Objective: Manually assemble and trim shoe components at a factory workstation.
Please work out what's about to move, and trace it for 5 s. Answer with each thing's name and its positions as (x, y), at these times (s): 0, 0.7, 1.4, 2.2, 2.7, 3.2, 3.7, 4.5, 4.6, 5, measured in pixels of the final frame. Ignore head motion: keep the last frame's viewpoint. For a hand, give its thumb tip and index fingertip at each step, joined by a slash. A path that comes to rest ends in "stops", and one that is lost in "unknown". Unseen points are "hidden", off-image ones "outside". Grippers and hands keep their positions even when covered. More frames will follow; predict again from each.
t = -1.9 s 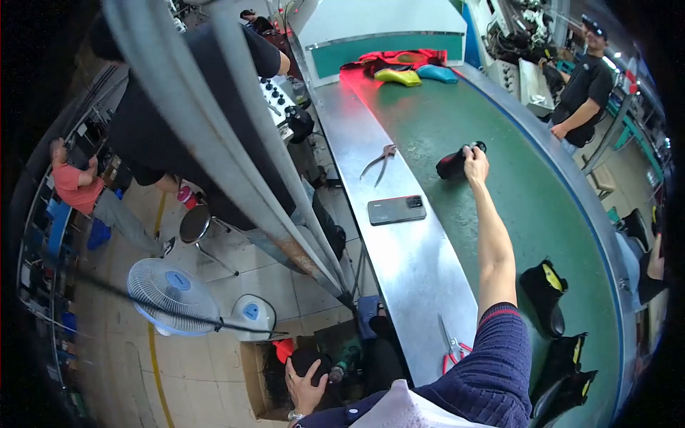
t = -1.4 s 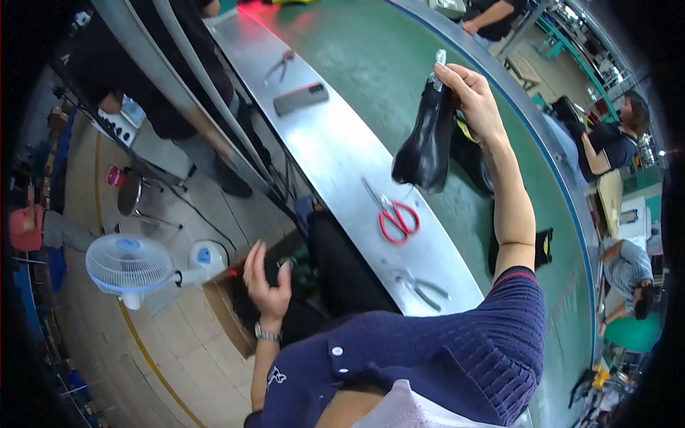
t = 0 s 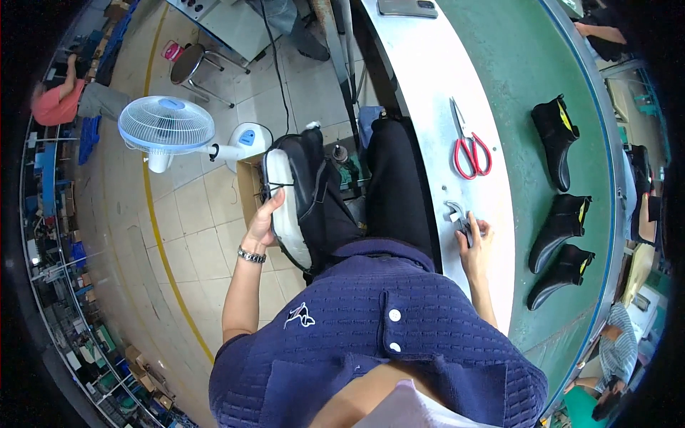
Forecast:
black ankle boot with white insole: (296, 198) (340, 185) (340, 185) (337, 183) (339, 187) (336, 180) (334, 184) stops
green-handled lasting pliers: (461, 221) (411, 187) (359, 155) (337, 135) (325, 120) (405, 83) (430, 97) stops
red-handled scissors: (467, 144) (467, 144) (467, 144) (467, 144) (467, 144) (467, 144) (467, 144) (388, 195) (379, 207) (363, 204)
left hand: (278, 191)/(294, 188) (333, 162)/(331, 151) (329, 133)/(337, 118) (325, 129)/(328, 115) (324, 132)/(328, 117) (335, 115)/(345, 116) (326, 133)/(324, 118) (332, 175)/(314, 159) (334, 181)/(318, 166) (326, 184)/(319, 170)
right hand: (460, 235)/(473, 215) (410, 194)/(407, 165) (355, 162)/(351, 132) (359, 147)/(329, 109) (345, 138)/(322, 90) (405, 103)/(410, 69) (463, 132)/(473, 117) (405, 216)/(395, 219) (389, 218)/(385, 232) (358, 208)/(377, 235)

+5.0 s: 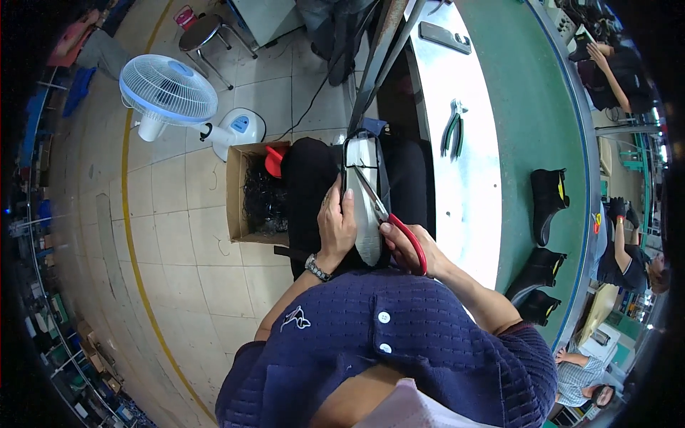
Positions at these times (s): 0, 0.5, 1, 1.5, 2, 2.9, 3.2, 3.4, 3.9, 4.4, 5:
black ankle boot with white insole: (366, 200) (387, 192) (387, 192) (403, 190) (417, 134) (429, 156) (424, 158) (424, 157) (417, 149) stops
green-handled lasting pliers: (454, 129) (454, 129) (454, 129) (454, 129) (458, 127) (461, 168) (456, 171) (454, 167) (454, 145) (464, 146) (450, 146)
red-handled scissors: (390, 219) (441, 233) (470, 215) (473, 222) stops
left hand: (349, 192)/(339, 175) (371, 180)/(359, 151) (364, 166)/(358, 159) (282, 166)/(258, 148) (414, 117)/(403, 98) (421, 172)/(418, 118) (416, 175)/(421, 132) (416, 175)/(422, 137) (417, 171)/(422, 138) stops
right hand: (384, 223)/(393, 251) (434, 243)/(436, 258) (468, 232)/(479, 225) (437, 225)/(438, 213) (445, 142)/(461, 133) (455, 173)/(450, 138) (447, 179)/(451, 145) (451, 182)/(454, 148) (453, 156)/(456, 123) (457, 150)/(463, 124) (447, 159)/(451, 127)

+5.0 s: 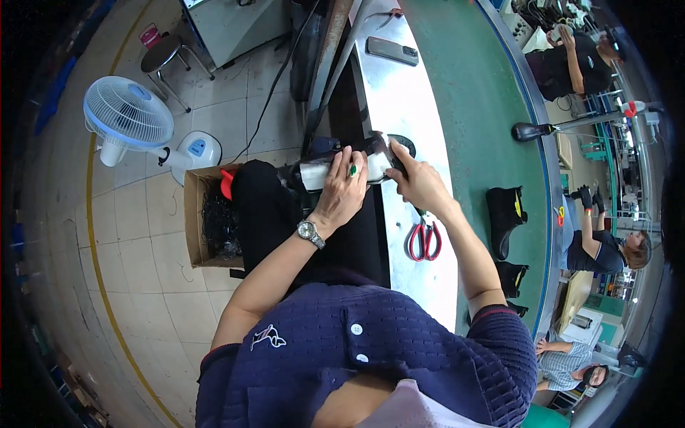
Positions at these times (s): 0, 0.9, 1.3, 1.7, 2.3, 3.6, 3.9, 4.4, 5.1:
black ankle boot with white insole: (355, 166) (355, 163) (353, 162) (347, 162) (339, 160) (307, 215) (310, 219) (310, 224) (306, 226)
green-handled lasting pliers: (394, 159) (380, 159) (361, 161) (360, 150) (341, 155) (309, 223) (317, 235) (301, 202) (305, 179)
left hand: (364, 184)/(365, 154) (357, 179)/(353, 145) (345, 177)/(342, 156) (330, 186)/(324, 148) (327, 189)/(314, 151) (294, 228)/(292, 221) (288, 224)/(300, 210) (308, 204)/(316, 185) (307, 209)/(312, 187)
right hand: (392, 173)/(394, 140) (386, 174)/(385, 135) (374, 180)/(370, 135) (363, 176)/(365, 129) (346, 177)/(351, 131) (338, 235)/(311, 211) (341, 249)/(313, 219) (326, 213)/(292, 184) (322, 192)/(292, 162)

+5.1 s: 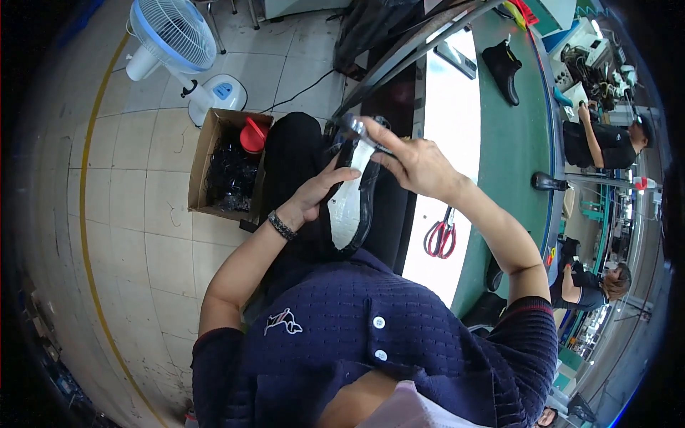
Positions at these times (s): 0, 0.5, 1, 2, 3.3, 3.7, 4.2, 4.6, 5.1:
black ankle boot with white insole: (351, 190) (351, 189) (355, 187) (361, 188) (368, 187) (368, 187) (368, 187) (353, 187) (353, 192)
green-handled lasting pliers: (372, 142) (358, 162) (358, 212) (345, 197) (350, 198) (365, 204) (411, 189) (410, 192) (427, 212)
left hand: (356, 174)/(359, 155) (352, 189)/(355, 162) (313, 179)/(360, 189) (343, 215)/(350, 192) (276, 268)/(286, 253) (266, 258)/(273, 247) (229, 305)/(233, 304) (353, 174)/(354, 173) (365, 188)/(363, 173)
right hand: (379, 161)/(361, 122) (373, 183)/(354, 145) (392, 218)/(350, 203) (368, 216)/(342, 182) (367, 215)/(344, 187) (381, 216)/(359, 191) (406, 206)/(404, 169) (398, 208)/(412, 174) (436, 204)/(410, 203)

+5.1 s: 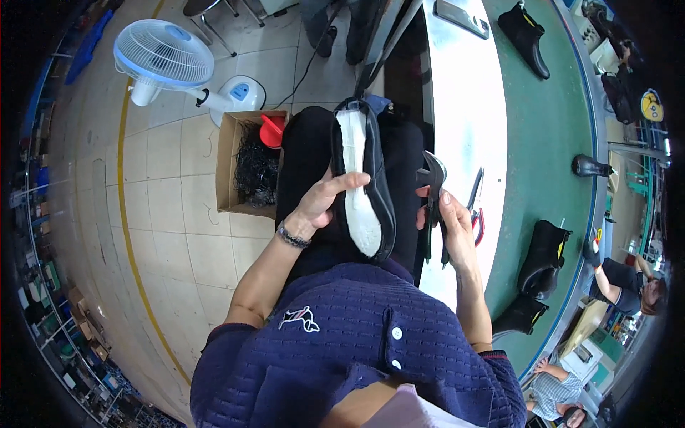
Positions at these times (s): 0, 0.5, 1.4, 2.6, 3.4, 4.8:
black ankle boot with white insole: (362, 182) (366, 186) (366, 224) (355, 193) (513, 150) (540, 194)
green-handled lasting pliers: (433, 203) (408, 232) (410, 256) (471, 186) stops
left hand: (363, 181)/(366, 161) (346, 227)/(350, 153) (385, 207)/(373, 190) (400, 113)/(404, 167) (264, 112)/(278, 110) (326, 128)/(317, 119)
right hand: (447, 193)/(420, 192) (401, 228)/(394, 228) (387, 263)/(417, 275) (416, 224)/(429, 173) (513, 183)/(516, 184) (514, 43)/(524, 42)

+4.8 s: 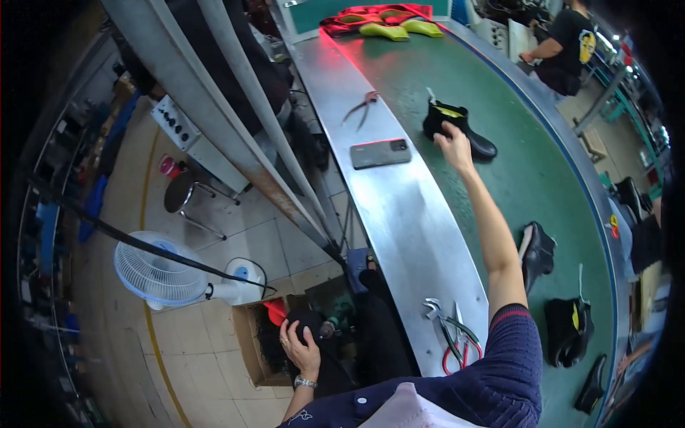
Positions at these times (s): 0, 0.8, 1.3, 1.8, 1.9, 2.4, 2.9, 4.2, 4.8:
black ankle boot with white insole: (456, 129) (471, 159) (441, 390) (384, 391) (360, 367) (308, 379) (316, 383) (339, 383) (339, 383)
green-handled lasting pliers: (447, 327) (447, 327) (447, 327) (447, 327) (447, 327) (445, 317) (444, 316) (354, 367) (354, 360)
left hand: (307, 329)/(297, 323) (300, 334)/(294, 329) (409, 408)/(405, 345) (382, 410)/(364, 356) (362, 407)/(346, 356) (308, 378)/(316, 371) (309, 368)/(322, 363) (318, 333)/(326, 317) (315, 332)/(321, 317)
right hand: (436, 138)/(445, 126) (471, 144)/(477, 145) (473, 324)/(479, 335) (395, 348)/(394, 341) (400, 336)/(396, 318) (435, 324)/(445, 304) (440, 321)/(444, 304) (352, 367)/(352, 336) (357, 365)/(351, 335)

